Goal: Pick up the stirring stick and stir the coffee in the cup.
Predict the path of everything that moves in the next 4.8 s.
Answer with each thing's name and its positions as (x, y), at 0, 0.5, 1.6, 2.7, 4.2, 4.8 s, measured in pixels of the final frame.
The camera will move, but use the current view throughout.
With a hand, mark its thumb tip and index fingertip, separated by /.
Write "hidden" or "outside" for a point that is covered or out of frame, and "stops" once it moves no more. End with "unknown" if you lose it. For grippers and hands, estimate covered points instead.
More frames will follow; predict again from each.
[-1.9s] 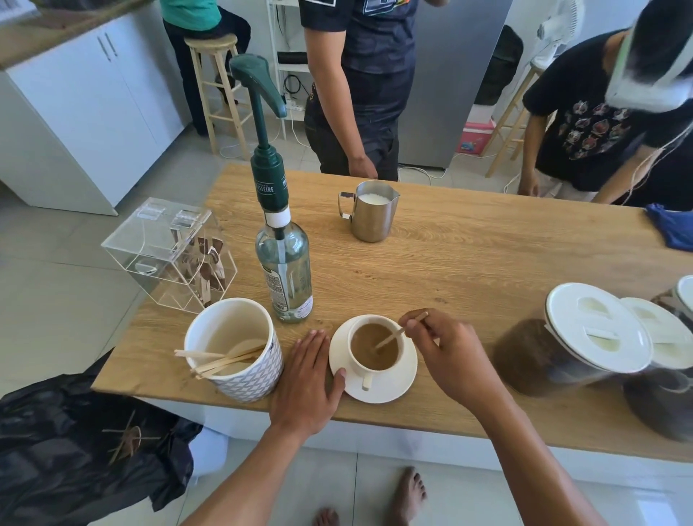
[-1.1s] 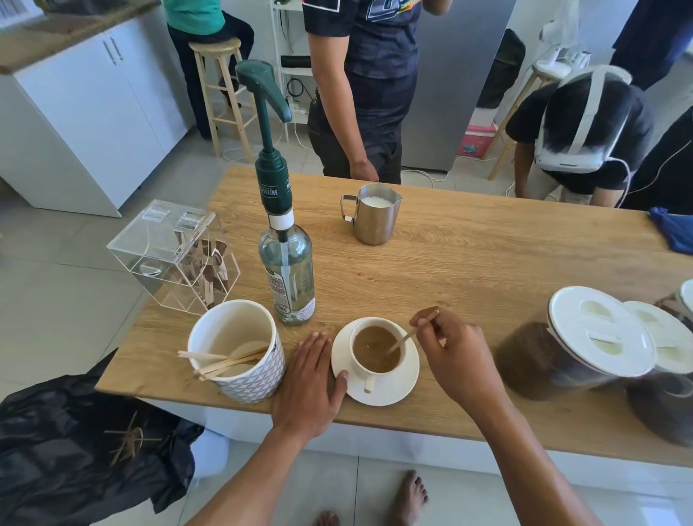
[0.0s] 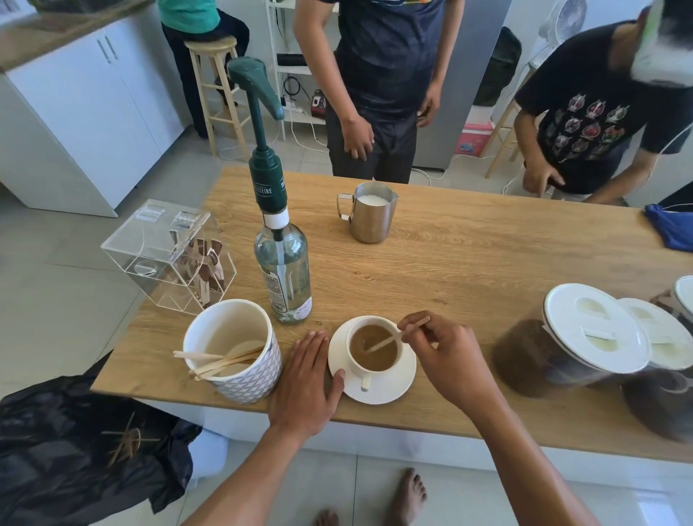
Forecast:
wooden stirring stick: (396, 336) (408, 326) stops

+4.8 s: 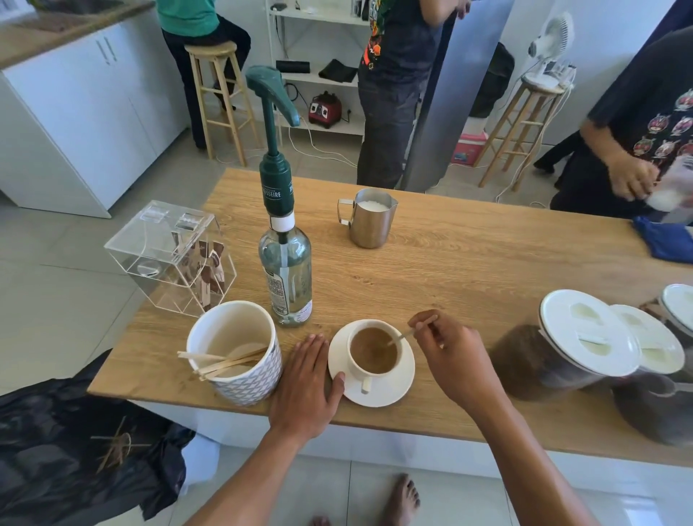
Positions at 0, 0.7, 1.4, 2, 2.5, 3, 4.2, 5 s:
wooden stirring stick: (409, 332) (396, 338) (406, 333) (401, 332) (409, 335) (408, 344) (406, 334) (404, 343)
right hand: (421, 324)/(410, 331) (408, 331)/(398, 337) (416, 328)/(405, 334) (413, 330)/(403, 335) (422, 327)/(411, 333) (419, 334)/(407, 343) (419, 330)/(406, 333) (419, 329)/(407, 338)

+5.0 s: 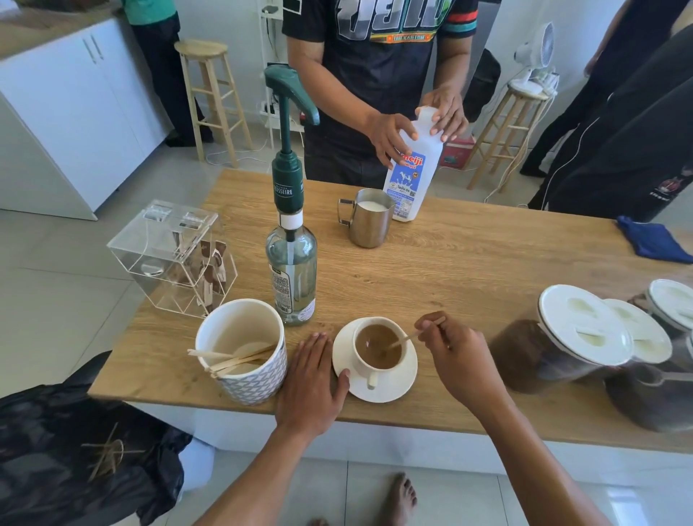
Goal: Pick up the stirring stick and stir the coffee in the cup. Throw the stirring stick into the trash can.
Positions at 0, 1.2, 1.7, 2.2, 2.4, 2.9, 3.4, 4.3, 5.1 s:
wooden stirring stick: (412, 336) (413, 334) (423, 339) (429, 364) (431, 372) (433, 384) (376, 413) outside outside
left hand: (345, 367)/(331, 337) (345, 368)/(330, 338) (344, 366)/(330, 338) (342, 385)/(330, 359) (350, 387)/(338, 365) (351, 399)/(341, 377) (289, 408)/(278, 426) outside outside
right hand: (426, 323)/(415, 332) (430, 328)/(418, 331) (443, 330)/(430, 335) (443, 356)/(430, 357) (448, 367)/(434, 363) (460, 384)/(444, 376) (402, 394)/(389, 392) outside outside

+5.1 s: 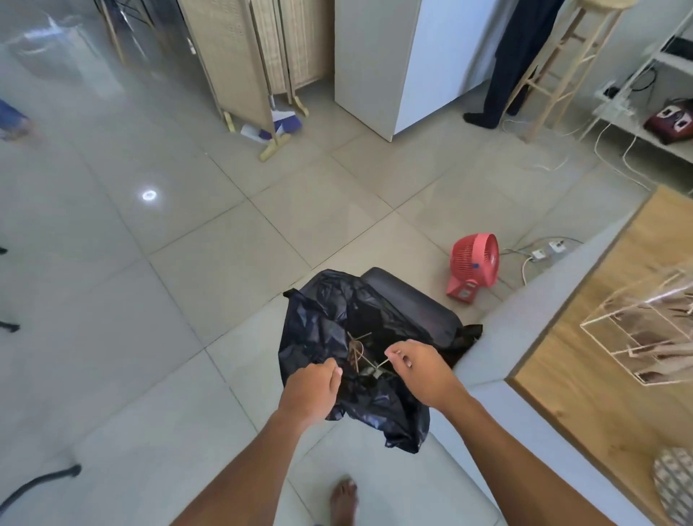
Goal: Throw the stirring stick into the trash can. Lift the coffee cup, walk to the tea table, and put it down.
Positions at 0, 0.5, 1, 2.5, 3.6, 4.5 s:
left hand: (337, 361)/(334, 366) (333, 351)/(332, 358) (390, 336)/(379, 346) outside outside outside
right hand: (393, 353)/(387, 357) (407, 331)/(396, 326) (429, 335)/(420, 342) outside outside outside

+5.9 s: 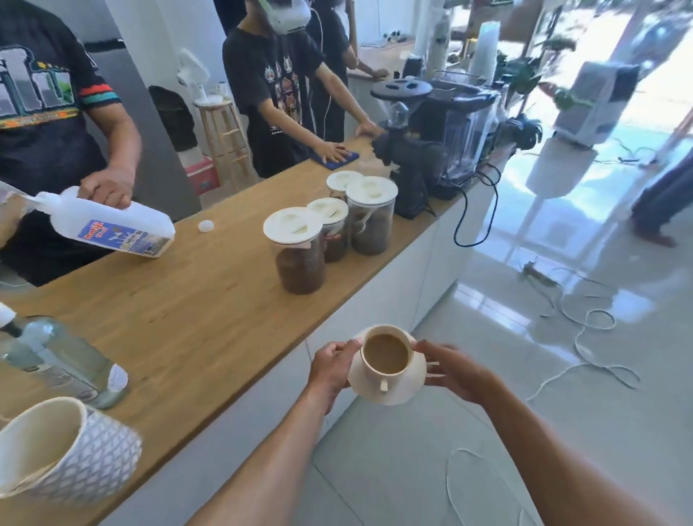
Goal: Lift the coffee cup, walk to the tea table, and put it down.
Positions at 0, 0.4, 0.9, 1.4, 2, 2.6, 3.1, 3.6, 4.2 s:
white coffee cup with saucer: (387, 360) (492, 389) (601, 404) outside outside outside outside outside outside
left hand: (361, 338)/(358, 350) (465, 361)/(455, 378) (569, 372)/(559, 380) (681, 379)/(662, 382) outside outside outside outside outside
right hand: (412, 346)/(406, 356) (520, 382)/(506, 389) (635, 414)/(616, 415) outside outside outside outside outside unknown

